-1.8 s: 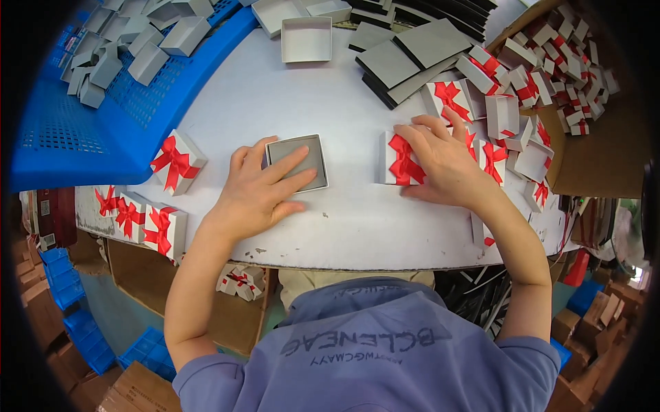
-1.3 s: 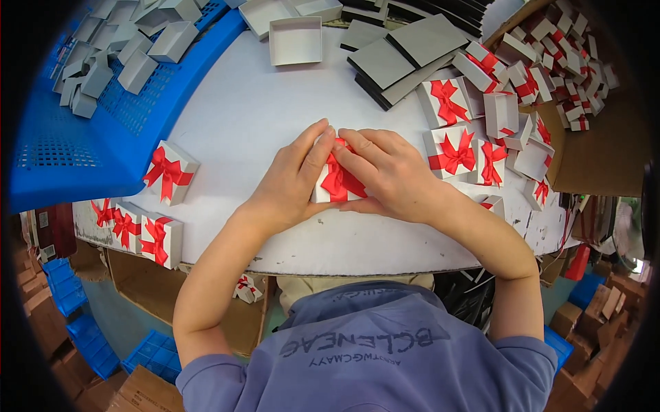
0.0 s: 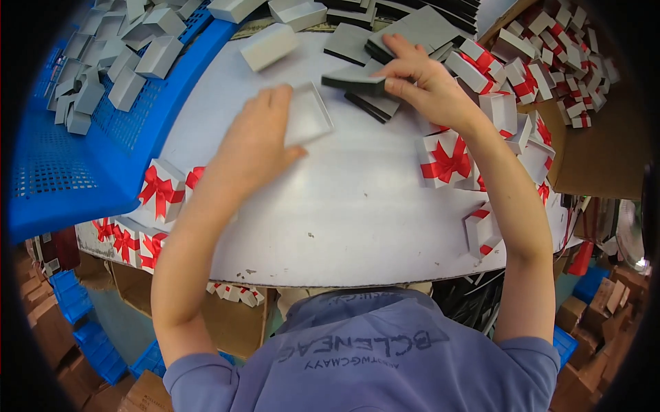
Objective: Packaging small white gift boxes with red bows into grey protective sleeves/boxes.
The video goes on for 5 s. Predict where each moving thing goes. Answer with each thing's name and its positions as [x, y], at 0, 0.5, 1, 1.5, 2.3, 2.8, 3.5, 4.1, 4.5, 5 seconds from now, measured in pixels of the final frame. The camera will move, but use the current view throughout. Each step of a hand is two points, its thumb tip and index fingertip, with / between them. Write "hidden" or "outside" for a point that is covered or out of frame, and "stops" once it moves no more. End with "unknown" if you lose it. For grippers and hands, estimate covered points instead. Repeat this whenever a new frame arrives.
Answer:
white box lid with red bow: [445, 159] [445, 159] [430, 158] [353, 184] [164, 166] stops
white box lid with red bow: [430, 106] [430, 106] [430, 106] [430, 106] [430, 106] [430, 95] [340, 191] [257, 157] [213, 141] [213, 141]
white box lid with red bow: [476, 177] [476, 177] [476, 177] [476, 177] [476, 177] [476, 177] [476, 177] [476, 177] [476, 177] [465, 166]
white box base: [304, 115] [346, 186] [331, 173] [352, 205] hidden hidden hidden hidden hidden hidden
white box base: [269, 47] [269, 47] [269, 47] [269, 47] [270, 96] [292, 176] [337, 215] hidden hidden hidden
white box base: hidden hidden hidden hidden [294, 16] [294, 16] [294, 16] [294, 16] [336, 120] [338, 181]
grey foam insert: [356, 82] [350, 182] [331, 174] hidden hidden hidden hidden hidden hidden hidden
grey foam insert: hidden hidden hidden hidden [380, 54] [291, 175] hidden hidden hidden hidden
grey foam insert: hidden hidden hidden hidden [362, 88] [362, 88] [362, 88] [342, 149] [385, 130] [339, 181]
left hand: [297, 149]/[286, 87] [319, 228]/[344, 197] [337, 216]/[337, 175] [332, 207]/[345, 145] [287, 120]/[261, 57] [291, 212]/[311, 186] [329, 216]/[337, 148] [277, 106]/[260, 60] [335, 149]/[332, 100] [320, 216]/[354, 183]
right hand: [395, 78]/[378, 68] [439, 190]/[433, 143] [434, 187]/[437, 133] [370, 211]/[347, 174] [407, 88]/[397, 70] [416, 141]/[415, 110] [368, 221]/[340, 204] [362, 193]/[349, 164] [412, 169]/[401, 144] [468, 189]/[469, 137]

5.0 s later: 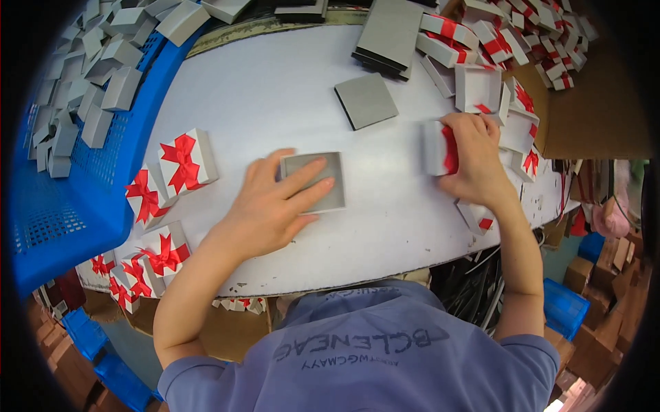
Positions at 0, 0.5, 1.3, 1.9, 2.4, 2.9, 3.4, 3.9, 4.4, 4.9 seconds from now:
white box lid with red bow: [441, 147] [341, 194] hidden hidden [140, 264] stops
white box lid with red bow: [475, 216] [475, 216] [475, 216] [416, 146] [348, 114] [348, 114] [352, 143] [312, 204] [189, 224] [189, 224]
white box base: hidden hidden hidden hidden [170, 56] [300, 217] [280, 223] hidden hidden hidden
white box base: hidden hidden [230, 2] [230, 2] [223, 46] [263, 81] [263, 81] [263, 81] [266, 80] [327, 167]
grey foam insert: [366, 101] [366, 101] [376, 156] [440, 124] [358, 193] [315, 207] [280, 222] hidden hidden hidden
grey foam insert: hidden hidden hidden hidden hidden hidden hidden hidden [347, 18] [328, 160]
left hand: [302, 219]/[328, 183] [331, 210]/[343, 152] [187, 99]/[161, 55] outside/[134, 11] [184, 60]/[165, 37] [321, 242]/[287, 184] [281, 254]/[294, 224] [315, 234]/[308, 171] [251, 107]/[255, 88] [337, 200]/[307, 123]
right hand: [450, 170]/[443, 116] [341, 217]/[333, 169] [391, 189]/[377, 168] [442, 160]/[441, 140] [391, 216]/[393, 214] [344, 240]/[326, 227] [357, 151]/[365, 128] [309, 177]/[308, 171] [365, 33]/[355, 27] [352, 192]/[339, 183]

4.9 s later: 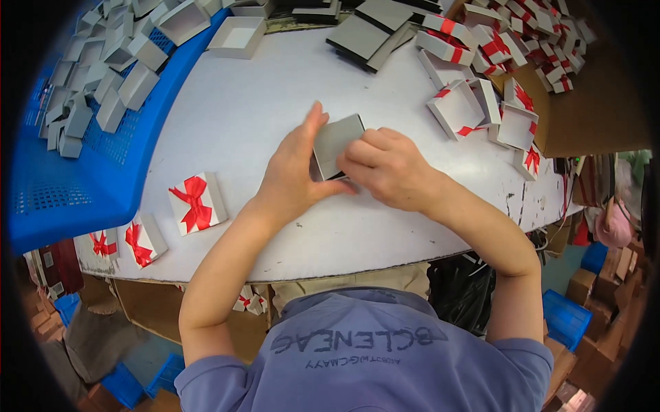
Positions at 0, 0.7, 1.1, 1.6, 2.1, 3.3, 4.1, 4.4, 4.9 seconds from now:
white box lid with red bow: [457, 109] [346, 159] [294, 161] [149, 194] stops
white box lid with red bow: hidden hidden hidden hidden hidden [349, 161] [320, 177] [191, 221] [194, 222]
white box base: [338, 152] [347, 185] hidden hidden hidden hidden hidden hidden hidden
white box base: [237, 36] [237, 36] [237, 36] [230, 34] [288, 137] [346, 184] hidden hidden hidden
grey foam insert: hidden hidden hidden [351, 38] [344, 68] hidden hidden hidden hidden
grey foam insert: hidden hidden hidden hidden hidden [378, 13] [378, 13] [378, 15] [375, 139]
left hand: [346, 187]/[321, 110] [342, 197]/[335, 118] [300, 192]/[282, 134] [263, 61]/[221, 30] [299, 162]/[265, 106] [337, 196]/[352, 130] [315, 209]/[312, 141] [201, 243]/[160, 191] outside
right hand: [361, 179]/[349, 169] [349, 134]/[345, 126] [378, 99]/[359, 82] [383, 45]/[359, 32] [376, 78]/[361, 70] [371, 197]/[356, 149] [365, 193]/[340, 154] [373, 32]/outside [375, 174]/[369, 126]

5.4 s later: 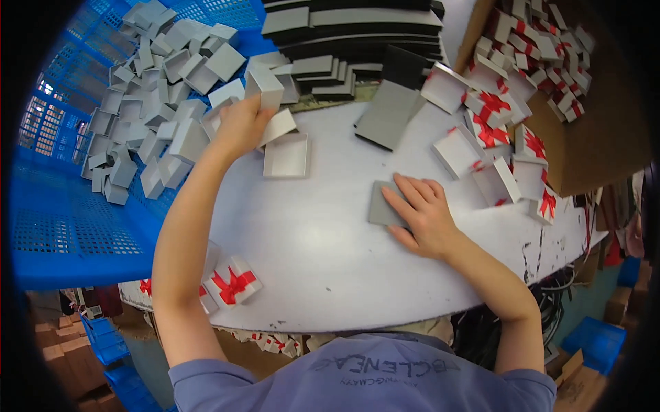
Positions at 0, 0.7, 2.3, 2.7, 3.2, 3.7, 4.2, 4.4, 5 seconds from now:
white box lid with red bow: [459, 152] [459, 152] [359, 291] [241, 282] [229, 291] stops
white box lid with red bow: [497, 181] [497, 181] [497, 181] [497, 181] [497, 181] [497, 181] [390, 251] [381, 271] [374, 227]
white box base: [265, 87] [386, 247] hidden hidden hidden hidden hidden hidden hidden
white box base: [286, 156] [286, 156] [286, 156] [286, 156] [334, 216] [345, 239] [310, 253] [297, 252] [332, 260]
white box base: [276, 126] [317, 160] stops
grey foam insert: [390, 203] [388, 249] hidden hidden hidden hidden hidden hidden hidden
grey foam insert: hidden hidden hidden [382, 108] [375, 127] [346, 241] [310, 256] [298, 257] [331, 265]
left hand: [270, 113]/[266, 110] [377, 272]/[378, 224] [360, 302]/[352, 252] [251, 290]/[213, 263] [336, 249]/[332, 221] [353, 274]/[368, 248] [317, 283]/[326, 268] [307, 282]/[313, 268] [339, 282]/[327, 253]
right hand: [396, 230]/[389, 192] [399, 273]/[387, 242] [363, 269]/[356, 247] [407, 115]/[387, 97] [404, 133]/[389, 120] [460, 203]/[470, 175] [410, 257]/[388, 258] [401, 275]/[383, 277] [376, 249]/[374, 196]

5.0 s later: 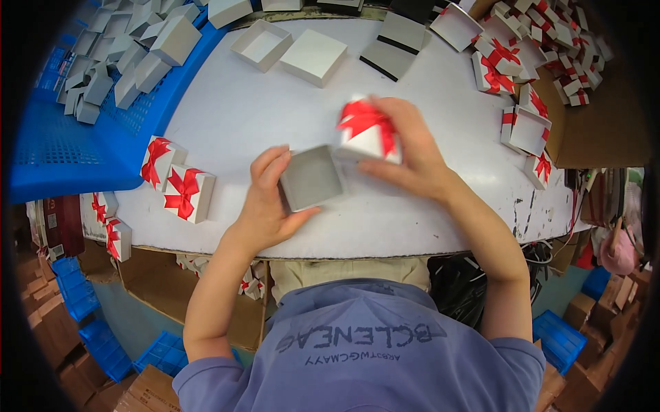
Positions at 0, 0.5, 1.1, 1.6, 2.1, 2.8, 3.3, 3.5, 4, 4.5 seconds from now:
white box lid with red bow: [369, 131] [329, 171] [192, 116] stops
white box lid with red bow: [499, 54] [499, 54] [499, 54] [500, 49] [377, 139] [252, 143] stops
white box lid with red bow: [492, 75] [492, 75] [492, 75] [492, 75] [492, 75] [492, 75] [492, 75] [492, 75] [492, 75] [374, 104]
white box base: [310, 178] [329, 197] hidden hidden hidden hidden hidden hidden hidden hidden
white box base: [313, 57] [313, 57] [331, 94] [323, 150] hidden hidden hidden hidden hidden hidden
white box base: [262, 45] [262, 45] [262, 45] [262, 45] [262, 45] [290, 62] [359, 136] [318, 129] [354, 144] [356, 143]
grey foam insert: [402, 32] [402, 32] [397, 51] [322, 152] hidden hidden hidden hidden hidden hidden
grey foam insert: [387, 60] [387, 60] [387, 60] [387, 60] [387, 60] [377, 84] [377, 15] [370, 16] [365, 131] [361, 139]
left hand: [316, 202]/[308, 161] [312, 201]/[313, 135] [322, 129]/[330, 60] [315, 186]/[343, 163] [354, 179]/[372, 116] [285, 89]/[271, 61] [349, 173]/[338, 105] [324, 161]/[297, 105] [359, 184]/[362, 108] [346, 173]/[346, 112]
right hand: [364, 165]/[371, 103] [357, 202]/[342, 139] [426, 83]/[422, 68] [497, 61]/[518, 44] [373, 186]/[370, 136] [409, 92]/[387, 79] [381, 41]/[377, 21] [373, 40]/[367, 22] [373, 170]/[353, 145] [365, 146]/[375, 84]

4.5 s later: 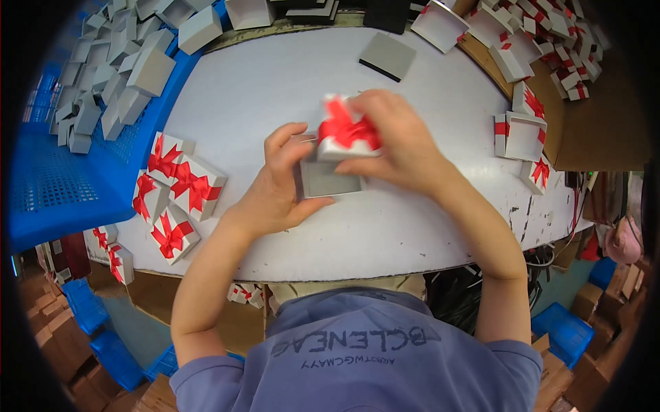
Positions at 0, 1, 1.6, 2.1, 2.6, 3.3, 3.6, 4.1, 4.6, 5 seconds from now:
white box lid with red bow: [348, 130] [159, 232] [143, 252] stops
white box lid with red bow: hidden [521, 135] [521, 135] [521, 135] [521, 135] [364, 187] [350, 197] [206, 186] stops
white box lid with red bow: hidden [500, 132] [500, 132] [500, 132] [500, 132] [500, 132] [500, 132] [500, 132] [500, 132] [359, 143]
white box base: hidden hidden hidden [331, 175] [348, 187] [353, 209] hidden hidden hidden hidden
white box base: hidden [151, 72] [175, 71] [305, 89] [305, 89] [305, 89] [305, 89] [336, 111] [339, 174] [337, 183]
white box base: hidden [130, 104] [156, 112] [225, 105] stops
white box base: hidden [108, 124] [135, 88] [181, 99] stops
white box base: hidden hidden [147, 61] [274, 54] stops
grey foam insert: [387, 56] [376, 64] [377, 65] [410, 83] [354, 186] hidden hidden hidden hidden hidden
grey foam insert: hidden [386, 12] [386, 12] [386, 12] [386, 12] [386, 12] [386, 12] [393, 16] [339, 173] [337, 184]
left hand: [328, 198]/[320, 140] [176, 247]/[140, 228] [142, 88]/[141, 99] [316, 197]/[314, 181] [343, 227]/[362, 189] [349, 224]/[341, 140] [342, 226]/[353, 163] [322, 130]/[311, 93] [340, 217]/[352, 167] [335, 217]/[320, 147]
right hand: [345, 168]/[352, 103] [379, 84]/[386, 50] [385, 92]/[389, 55] [404, 121]/[414, 79] [430, 176]/[442, 138] [357, 168]/[352, 150] [354, 185]/[355, 162] [400, 23]/[404, 6] [392, 188]/[385, 168] [362, 120]/[354, 122]

